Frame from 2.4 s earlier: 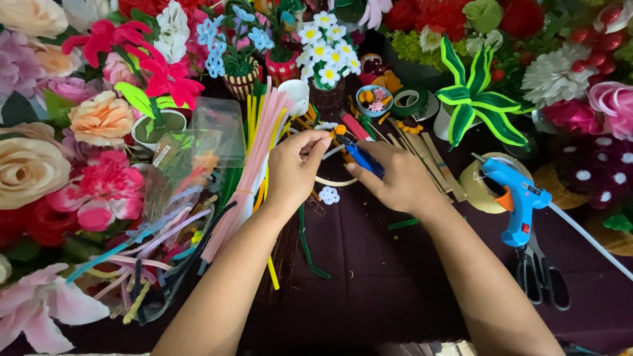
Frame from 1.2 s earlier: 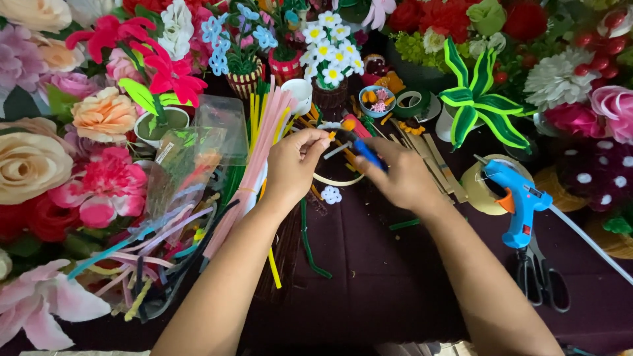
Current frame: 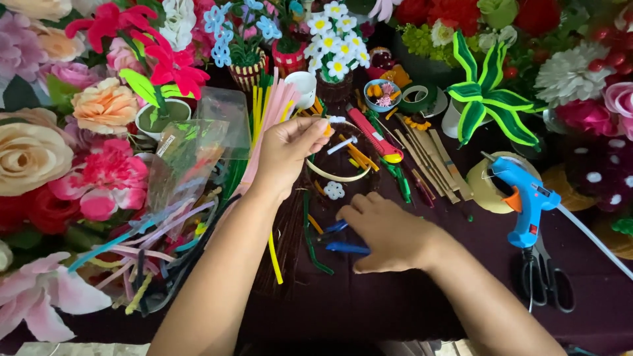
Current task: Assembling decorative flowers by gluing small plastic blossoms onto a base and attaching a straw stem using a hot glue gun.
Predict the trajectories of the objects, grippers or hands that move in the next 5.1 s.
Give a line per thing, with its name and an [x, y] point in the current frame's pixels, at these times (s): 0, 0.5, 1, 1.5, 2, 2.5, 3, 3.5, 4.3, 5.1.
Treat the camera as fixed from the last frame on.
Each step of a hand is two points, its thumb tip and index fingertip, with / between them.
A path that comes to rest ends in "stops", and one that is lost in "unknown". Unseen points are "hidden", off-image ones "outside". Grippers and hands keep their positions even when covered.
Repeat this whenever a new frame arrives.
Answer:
small orange flower center: [327, 131] [334, 131] [354, 147] [359, 158] [357, 174] [355, 189] [353, 204] stops
small white blossom: [334, 190] [334, 190] [334, 190] [334, 190] [334, 190] [343, 177] [353, 162] [350, 145] [357, 142] [358, 142]
left hand: [326, 122]/[327, 121] [332, 127]/[334, 126] [354, 141]/[355, 142] [353, 158]/[345, 128] [352, 159]/[344, 132] [331, 194]/[331, 192] [341, 163]/[349, 144] [349, 151]/[344, 125] [357, 146]/[358, 139] [359, 148]/[360, 138]
right hand: [356, 271]/[341, 223] [350, 284]/[331, 214] [350, 154]/[352, 140] [354, 159]/[353, 153] [352, 169]/[354, 157] [352, 203]/[347, 202] [363, 166]/[356, 156] [361, 144]/[358, 137] stops

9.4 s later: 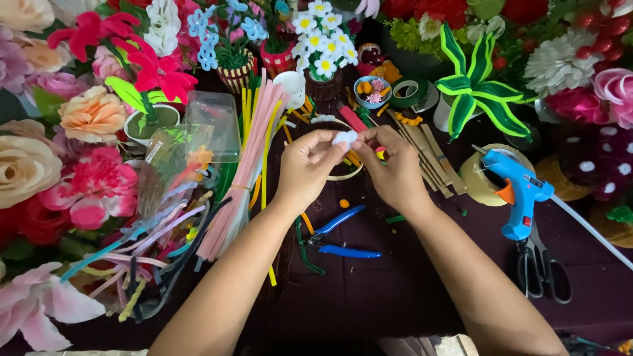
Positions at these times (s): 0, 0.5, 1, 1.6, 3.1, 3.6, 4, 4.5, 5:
small white blossom: [345, 139] [347, 143] [357, 149] [331, 199] [353, 150] [354, 147] stops
brown fuzzy headband with a daisy: [324, 123] [324, 123] [324, 123] [325, 128] [317, 111] [333, 115] stops
left hand: [345, 145]/[347, 134] [348, 147]/[350, 137] [298, 140]/[310, 125] [304, 146]/[300, 141] [326, 120]/[331, 104] [342, 133]/[344, 120] [363, 154]/[350, 117] [346, 151]/[339, 119] [358, 158]/[347, 113]
right hand: [351, 141]/[355, 142] [356, 141]/[356, 143] [369, 144]/[366, 141] [336, 192]/[335, 191] [365, 144]/[358, 147] [363, 146]/[363, 147] [366, 144]/[367, 148] [355, 144]/[359, 134] [359, 141]/[366, 128]

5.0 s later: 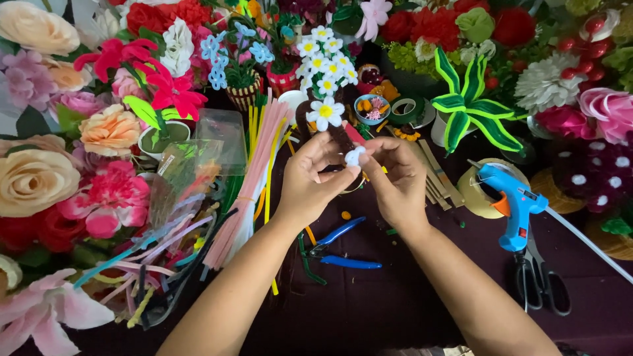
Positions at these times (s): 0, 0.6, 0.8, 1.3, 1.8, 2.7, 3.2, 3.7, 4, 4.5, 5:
small white blossom: [354, 157] [357, 157] [365, 151] [355, 152] [337, 139] [344, 140] stops
brown fuzzy headband with a daisy: [334, 132] [329, 130] [336, 139] [352, 130] [329, 149] [331, 133] stops
blue hot glue gun: [513, 199] [513, 199] [513, 199] [513, 199] [513, 199] [431, 187] [406, 189] [403, 190] [402, 192] [409, 193] [404, 197]
left hand: [357, 171]/[346, 129] [339, 152]/[339, 126] [331, 153]/[314, 130] [350, 158]/[353, 153] [330, 146]/[333, 137] [335, 151]/[337, 138] [343, 150]/[347, 140] [340, 149]/[345, 141] [339, 149]/[345, 143] [338, 151]/[343, 142] [336, 153]/[339, 140]
right hand: [357, 156]/[364, 144] [359, 157]/[360, 146] [374, 155]/[374, 155] [361, 163]/[355, 174] [510, 215]/[525, 244] [421, 213]/[442, 168] [396, 205]/[425, 162] [401, 207]/[422, 174] [399, 211]/[420, 177] [403, 216]/[428, 177] [400, 223]/[423, 184]

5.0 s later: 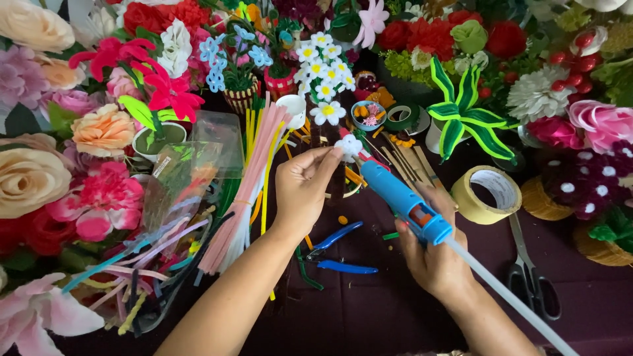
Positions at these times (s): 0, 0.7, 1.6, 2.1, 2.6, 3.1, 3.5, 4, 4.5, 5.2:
blue hot glue gun: [407, 202] [406, 202] [402, 200] [416, 197] [402, 203] [491, 197] [532, 204] [501, 198] [505, 206] [505, 206]
left hand: [339, 156]/[342, 144] [339, 155]/[342, 145] [343, 159]/[348, 150] [340, 157]/[346, 149] [339, 157]/[342, 146] [337, 156]/[341, 147] [332, 153]/[337, 145] [326, 151]/[332, 145] [331, 149]/[338, 144] [340, 157]/[348, 146]
right hand: [401, 227]/[424, 189] [401, 226]/[422, 189] [397, 224]/[418, 187] [408, 219]/[432, 184] [398, 227]/[416, 190] [484, 214]/[450, 211] [536, 206]/[516, 224] [501, 201]/[519, 236] [380, 146]/[364, 148] [382, 145]/[370, 148]

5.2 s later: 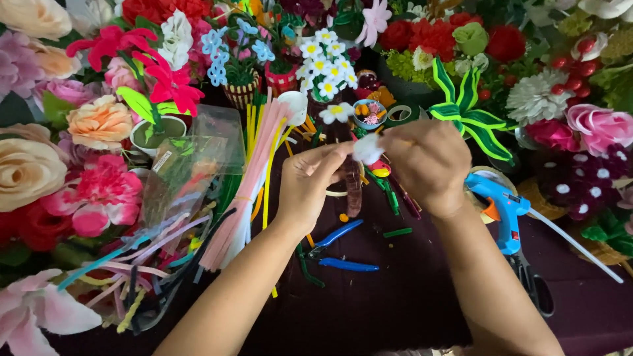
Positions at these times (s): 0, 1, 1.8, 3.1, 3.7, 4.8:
small white blossom: [367, 149] [430, 147] [409, 157] [409, 163] [395, 165] [397, 164]
brown fuzzy headband with a daisy: [347, 138] [382, 148] [364, 153] stops
thin cream plastic headband: [335, 194] [335, 194] [304, 169] [311, 177] stops
left hand: [347, 153]/[355, 143] [331, 144]/[340, 122] [372, 190]/[364, 198] [386, 167]/[387, 168] [384, 170]/[384, 169] [392, 178]/[389, 167]
right hand: [391, 142]/[379, 145] [426, 154]/[425, 156] [408, 162]/[407, 162] [414, 165]/[409, 165] [400, 169]/[395, 169] [398, 168]/[401, 160]

